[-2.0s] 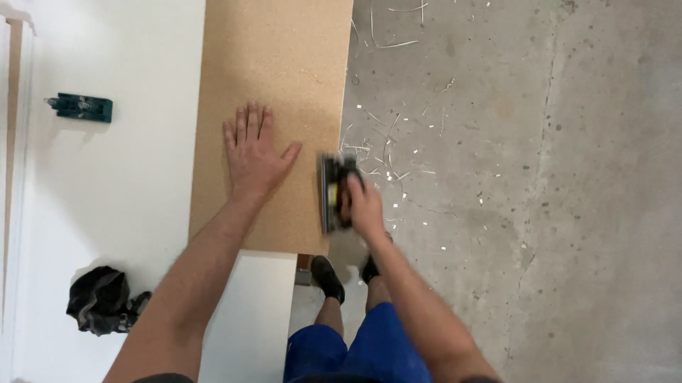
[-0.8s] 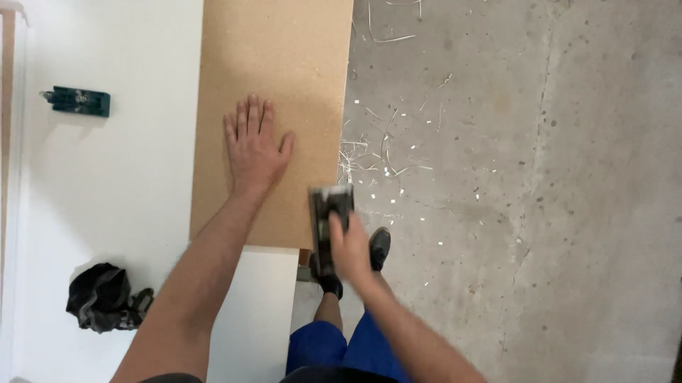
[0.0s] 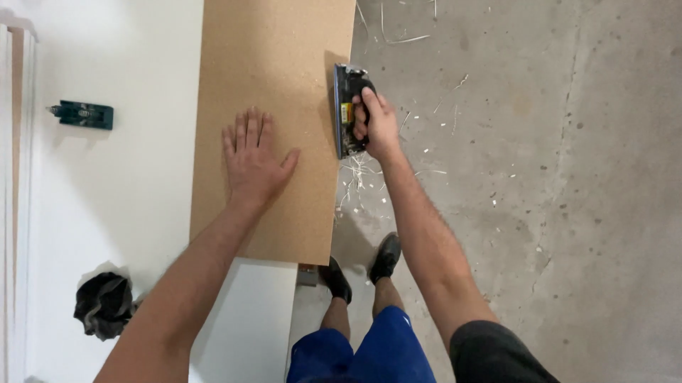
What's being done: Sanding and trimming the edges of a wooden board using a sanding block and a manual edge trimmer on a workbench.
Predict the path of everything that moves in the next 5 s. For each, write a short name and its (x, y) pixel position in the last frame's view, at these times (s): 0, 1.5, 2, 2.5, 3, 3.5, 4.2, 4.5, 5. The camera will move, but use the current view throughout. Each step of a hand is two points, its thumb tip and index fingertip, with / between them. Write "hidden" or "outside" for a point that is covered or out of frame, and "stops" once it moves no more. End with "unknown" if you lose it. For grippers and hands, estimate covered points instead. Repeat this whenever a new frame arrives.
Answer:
black hand sanding block: (351, 111) (355, 36) (355, 57) (362, 9) (357, 43) (353, 81) (349, 84) (350, 108) (356, 77)
left hand: (295, 153)/(265, 117) (293, 155)/(265, 117) (285, 137)/(267, 113) outside outside outside outside outside outside
right hand: (363, 104)/(354, 117) (355, 21)/(352, 45) (364, 46)/(356, 63) (372, 2)/(368, 22) (367, 36)/(365, 55) (353, 62)/(351, 72) (351, 68)/(355, 85) (357, 79)/(355, 96) (369, 42)/(366, 64)

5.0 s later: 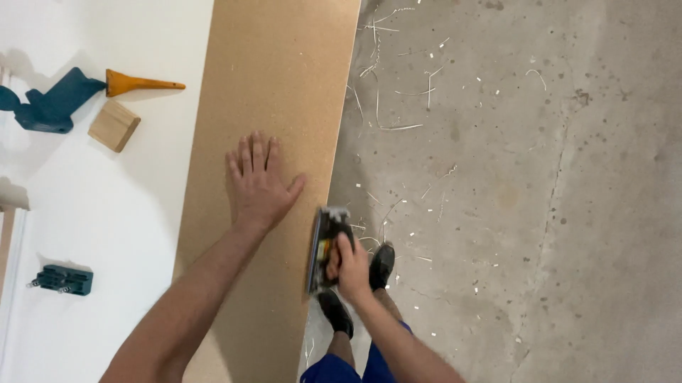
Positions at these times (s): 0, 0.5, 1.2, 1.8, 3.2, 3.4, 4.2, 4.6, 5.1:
black hand sanding block: (329, 250) (330, 232) (350, 97) (336, 174) (349, 130) (365, 48) (347, 127) (354, 89) outside
left hand: (301, 176)/(272, 139) (299, 178)/(273, 140) (289, 176)/(277, 146) (289, 170)/(277, 143) (311, 28)/outside (310, 31)/(290, 1) (316, 34)/(291, 1) (320, 36)/(290, 3) (321, 38)/(293, 2)
right hand: (345, 215)/(340, 237) (341, 205)/(339, 222) (350, 86)/(353, 96) (343, 153)/(341, 166) (358, 96)/(357, 116) (367, 33)/(369, 49) (354, 105)/(350, 120) (366, 63)/(361, 78) outside/(377, 4)

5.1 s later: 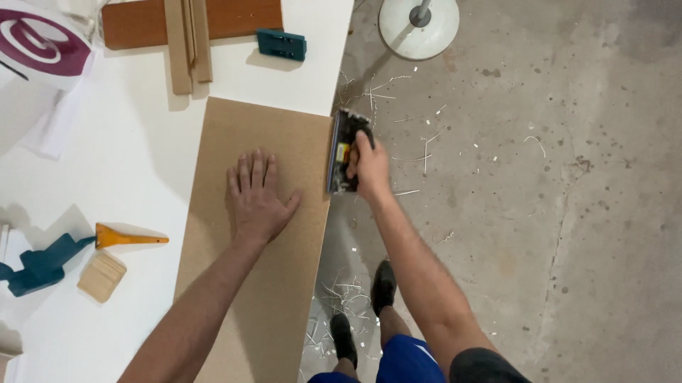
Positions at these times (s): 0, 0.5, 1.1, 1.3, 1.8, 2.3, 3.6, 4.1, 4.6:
black hand sanding block: (348, 151) (344, 185) (339, 187) (337, 209) (321, 282) outside outside outside outside
left hand: (296, 193)/(271, 158) (295, 192)/(272, 157) (286, 187)/(272, 159) (280, 183)/(274, 159) (235, 205)/(242, 190) outside outside outside outside
right hand: (357, 145)/(352, 158) (349, 159)/(346, 174) (339, 168)/(341, 177) (336, 192)/(339, 200) (315, 269)/(324, 270) (296, 373)/(302, 363) outside outside outside/(304, 382)

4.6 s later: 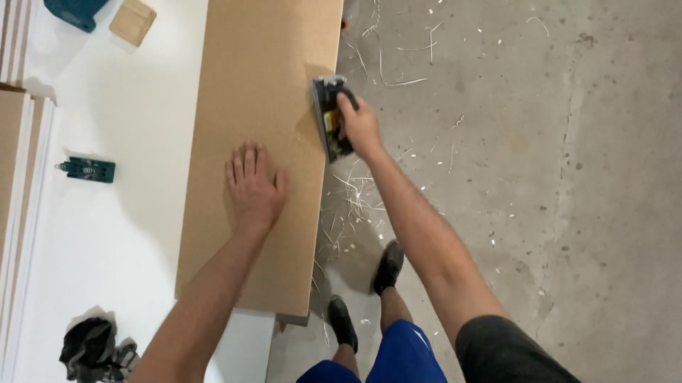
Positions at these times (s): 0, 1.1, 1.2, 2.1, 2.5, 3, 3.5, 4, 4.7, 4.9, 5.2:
black hand sanding block: (334, 117) (331, 67) (339, 8) outside outside outside outside outside outside outside outside
left hand: (279, 170)/(259, 148) (267, 138)/(262, 133) (263, 71)/(262, 68) outside outside outside outside outside outside outside outside
right hand: (337, 103)/(337, 120) (334, 48)/(336, 64) outside/(343, 6) outside outside outside outside outside outside outside outside

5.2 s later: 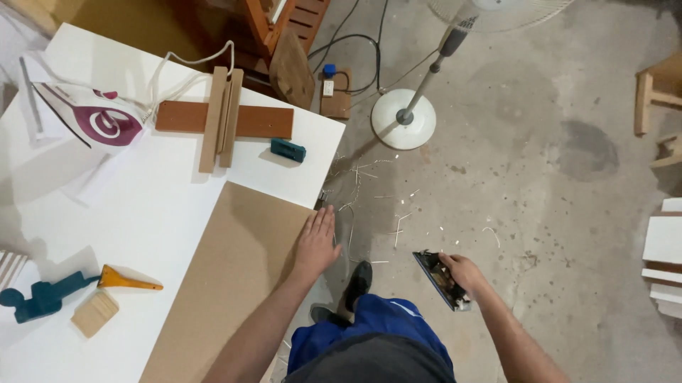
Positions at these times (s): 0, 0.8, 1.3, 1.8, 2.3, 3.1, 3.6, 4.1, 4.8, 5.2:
black hand sanding block: (441, 280) (298, 119) (274, 121) stops
long brown wooden board: (232, 298) (232, 298) (232, 298) (232, 298) (232, 298) (232, 298) (232, 298) (231, 345) outside outside
left hand: (341, 247)/(333, 215) (266, 367)/(244, 355) outside outside outside outside outside outside outside outside
right hand: (438, 254)/(441, 264) (303, 124)/(305, 110) (261, 152)/(250, 138) (282, 270)/(280, 241) (266, 295)/(270, 269) (202, 340)/(191, 304) (352, 278)/(342, 259) (271, 328)/(243, 335) outside outside

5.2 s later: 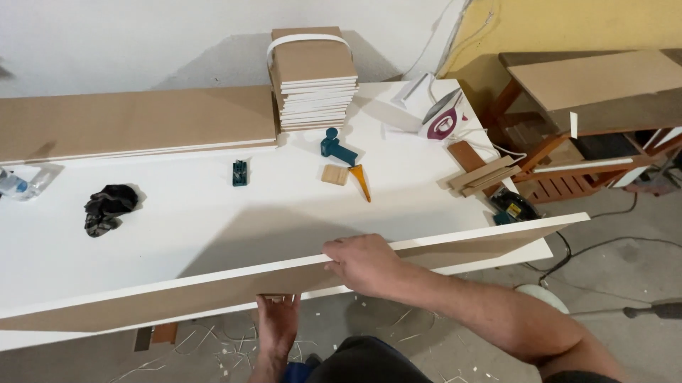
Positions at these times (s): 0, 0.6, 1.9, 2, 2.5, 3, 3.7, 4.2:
long brown wooden board: (293, 279) (363, 168) (294, 285) (292, 280) (314, 266) stops
teal manual edge trimmer: (502, 218) (502, 218) (502, 218) (502, 218) (504, 220) (500, 269) outside outside
left hand: (263, 285)/(268, 274) (266, 207)/(254, 190) (331, 228)/(320, 219) (324, 248)/(323, 226) (304, 295)/(305, 248) (302, 291)/(307, 251) (187, 292)/(240, 268) (175, 300)/(232, 277)
right hand: (328, 265)/(344, 265) (420, 247)/(425, 227) (380, 298)/(371, 301) (381, 295)/(369, 298) (503, 230)/(512, 225) (490, 277)/(507, 270) outside outside

